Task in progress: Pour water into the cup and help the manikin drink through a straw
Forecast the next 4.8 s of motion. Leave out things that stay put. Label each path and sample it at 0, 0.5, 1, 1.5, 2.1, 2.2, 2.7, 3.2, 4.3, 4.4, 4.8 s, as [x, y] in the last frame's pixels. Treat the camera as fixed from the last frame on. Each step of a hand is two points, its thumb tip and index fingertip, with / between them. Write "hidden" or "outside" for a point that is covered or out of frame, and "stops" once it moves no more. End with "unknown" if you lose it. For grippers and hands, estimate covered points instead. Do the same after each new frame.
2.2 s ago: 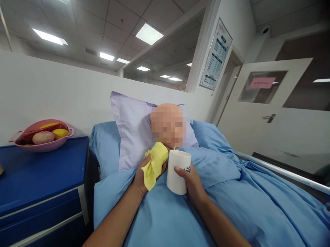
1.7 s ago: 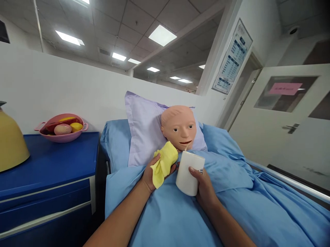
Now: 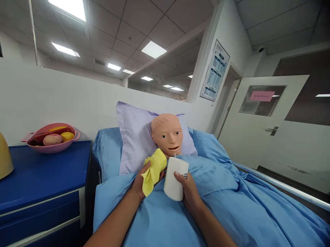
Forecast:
white cup with straw: [176, 179] [175, 179] [174, 180] [175, 178] [174, 179] [174, 179] [173, 179] [173, 179] [176, 179] [178, 182] [183, 181]
yellow cloth: [154, 170] [154, 170] [153, 171] [153, 171] [153, 171] [153, 171] [152, 171] [152, 171] [155, 167] [155, 153] [179, 145]
left hand: [151, 161]/[160, 161] [151, 162]/[159, 160] [151, 162]/[160, 161] [151, 162]/[159, 161] [151, 162]/[158, 160] [150, 162]/[158, 159] [151, 162]/[158, 161] [150, 162]/[158, 161] [156, 159]/[158, 159] [160, 151]/[155, 146] [183, 157]/[189, 154]
right hand: [173, 171]/[171, 166] [171, 172]/[169, 167] [170, 173]/[169, 167] [173, 170]/[171, 167] [170, 172]/[169, 167] [170, 172]/[169, 167] [169, 172]/[168, 168] [169, 173]/[168, 166] [170, 177]/[174, 167] [173, 177]/[176, 167] [177, 173]/[182, 165]

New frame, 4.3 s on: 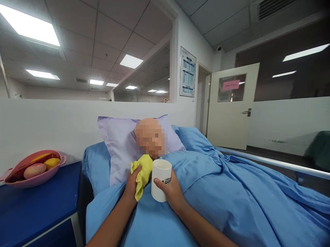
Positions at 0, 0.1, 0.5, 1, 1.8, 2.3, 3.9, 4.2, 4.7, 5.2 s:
white cup with straw: [161, 180] [163, 183] [167, 180] [164, 181] [164, 181] [163, 182] [158, 191] [161, 187] [161, 186] [163, 184]
yellow cloth: [143, 174] [139, 160] [160, 147] [156, 156] [157, 155] [169, 137] [155, 158] [154, 158] [159, 146] [158, 151]
left hand: [142, 166]/[146, 165] [142, 157]/[138, 154] [165, 158]/[170, 153] [159, 169]/[166, 164] [162, 167]/[167, 162] [168, 149]/[172, 143] [163, 168]/[166, 163] [156, 169]/[161, 163] [165, 154]/[169, 150] [163, 163]/[167, 158]
right hand: [154, 180]/[159, 169] [156, 179]/[161, 169] [159, 175]/[166, 166] [158, 176]/[165, 166] [156, 178]/[163, 168] [156, 179]/[162, 168] [150, 197]/[155, 179] [153, 189]/[159, 173] [153, 189]/[159, 173] [155, 186]/[162, 171]

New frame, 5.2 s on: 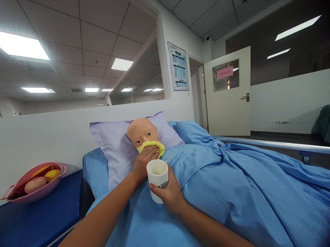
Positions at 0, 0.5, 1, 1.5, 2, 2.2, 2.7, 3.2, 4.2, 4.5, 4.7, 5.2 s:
yellow cloth: [152, 148] [144, 159] [142, 166] stops
left hand: [158, 159]/[161, 153] [147, 168]/[151, 161] [139, 178]/[143, 166] stops
right hand: [149, 183]/[156, 167] [150, 180]/[156, 165] [148, 180]/[152, 168] [149, 176]/[152, 169] [152, 170]/[152, 167] [151, 168]/[151, 167] [149, 173]/[150, 169] [148, 176]/[149, 169] [147, 175]/[149, 169] [147, 175]/[149, 168] [148, 174]/[149, 168] [150, 170]/[151, 167]

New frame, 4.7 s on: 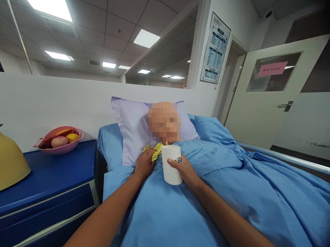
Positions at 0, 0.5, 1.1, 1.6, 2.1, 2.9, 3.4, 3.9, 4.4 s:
white cup with straw: [172, 165] [174, 163] [173, 164] [175, 163] [179, 158] [175, 162] [178, 161] [178, 158] [175, 159]
right hand: [167, 158]/[166, 153] [169, 155]/[167, 153] [169, 156]/[169, 151] [171, 156]/[172, 152] [176, 150]/[175, 147] [169, 155]/[171, 151] [173, 152]/[174, 148] [174, 150]/[175, 147] [169, 152]/[170, 147]

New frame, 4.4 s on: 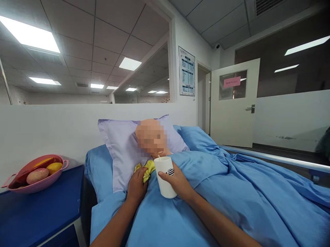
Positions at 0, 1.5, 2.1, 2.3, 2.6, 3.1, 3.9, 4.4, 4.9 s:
white cup with straw: [166, 176] [167, 174] [173, 174] [175, 173] [174, 175] [171, 175] stops
yellow cloth: [147, 169] [148, 168] [161, 144] [165, 145] [161, 148] [157, 155] [155, 157] [165, 148] [156, 155]
left hand: [143, 179]/[147, 169] [142, 180]/[147, 169] [153, 151]/[158, 143] [168, 153]/[171, 149] [167, 158]/[171, 151] [162, 164]/[165, 158] [160, 166]/[164, 161] [167, 151]/[170, 148] [160, 165]/[163, 160]
right hand: [158, 171]/[160, 163] [161, 170]/[164, 162] [166, 169]/[172, 162] [167, 169]/[175, 161] [166, 170]/[173, 161] [164, 172]/[170, 162] [162, 175]/[168, 164] [165, 172]/[170, 163] [163, 174]/[168, 164]

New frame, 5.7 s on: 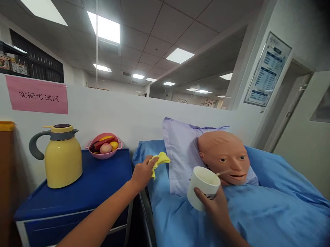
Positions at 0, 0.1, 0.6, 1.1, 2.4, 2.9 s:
white cup with straw: [203, 188] [180, 178] [124, 162] [118, 162] stops
yellow cloth: [160, 162] [148, 159] [104, 164] [102, 169] stops
left hand: [148, 167]/[157, 158] [136, 166]/[146, 157] [94, 171]/[105, 163] [95, 174]/[104, 169] stops
right hand: [195, 186]/[200, 176] [173, 174]/[179, 166] [118, 160]/[126, 156] [112, 161]/[122, 155] [111, 163]/[122, 156] [112, 163]/[125, 156]

